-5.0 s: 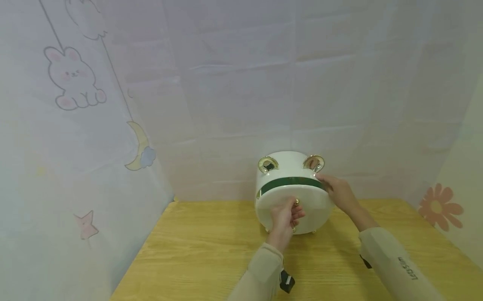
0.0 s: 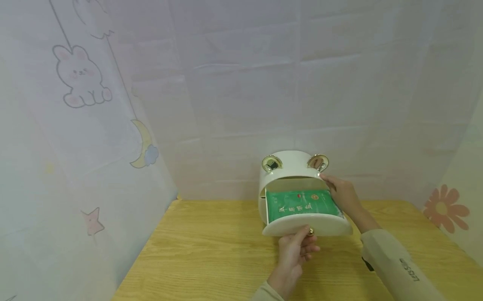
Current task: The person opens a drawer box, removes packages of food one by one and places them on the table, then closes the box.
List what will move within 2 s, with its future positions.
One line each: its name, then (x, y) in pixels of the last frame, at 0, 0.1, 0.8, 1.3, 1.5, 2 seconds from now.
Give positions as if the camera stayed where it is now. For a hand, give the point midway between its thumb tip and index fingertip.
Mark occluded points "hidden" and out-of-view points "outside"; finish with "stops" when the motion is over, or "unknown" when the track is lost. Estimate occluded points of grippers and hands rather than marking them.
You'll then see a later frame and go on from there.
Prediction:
left hand: (317, 231) (317, 231) (322, 240) (321, 246) (321, 248) (320, 240)

